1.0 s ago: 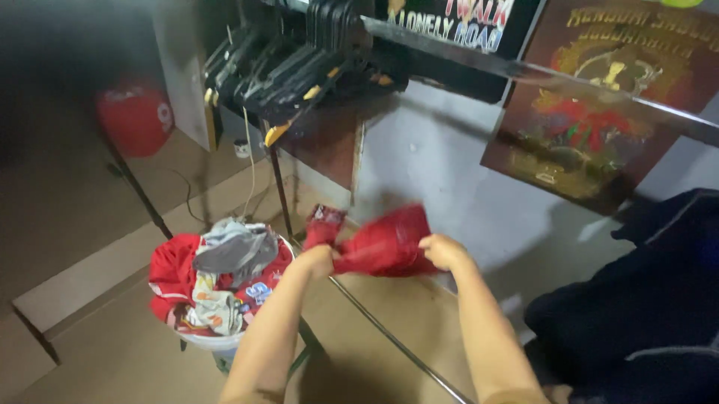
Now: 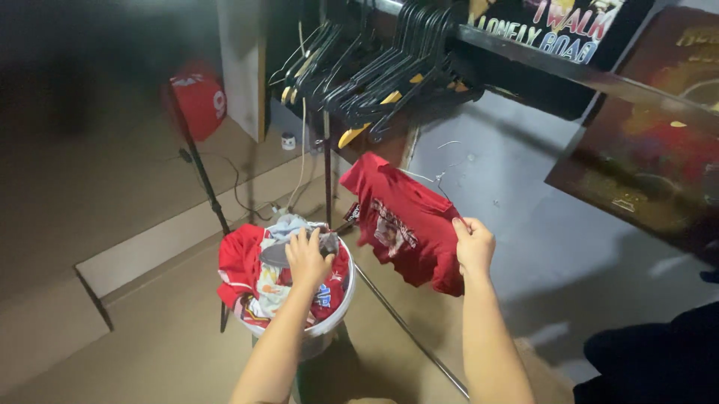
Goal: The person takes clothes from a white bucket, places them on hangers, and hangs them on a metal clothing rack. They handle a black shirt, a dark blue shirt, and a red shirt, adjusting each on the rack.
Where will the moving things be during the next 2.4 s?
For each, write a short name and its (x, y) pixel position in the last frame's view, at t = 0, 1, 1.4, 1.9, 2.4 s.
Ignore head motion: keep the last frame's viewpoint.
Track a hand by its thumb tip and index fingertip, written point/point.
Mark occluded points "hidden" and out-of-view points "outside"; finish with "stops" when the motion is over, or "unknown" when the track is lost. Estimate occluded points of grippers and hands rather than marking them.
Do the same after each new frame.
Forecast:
red printed shirt on wire hanger: (407, 227) (553, 233) (602, 244) (581, 253) (594, 251)
left hand: (332, 259)/(317, 230) (474, 264)/(479, 234) (489, 262)/(494, 235) (461, 260)/(464, 237) (401, 250)/(400, 229)
right hand: (456, 221)/(457, 221) (595, 239)/(622, 216) (640, 233)/(678, 208) (634, 235)/(664, 225) (502, 207)/(521, 188)

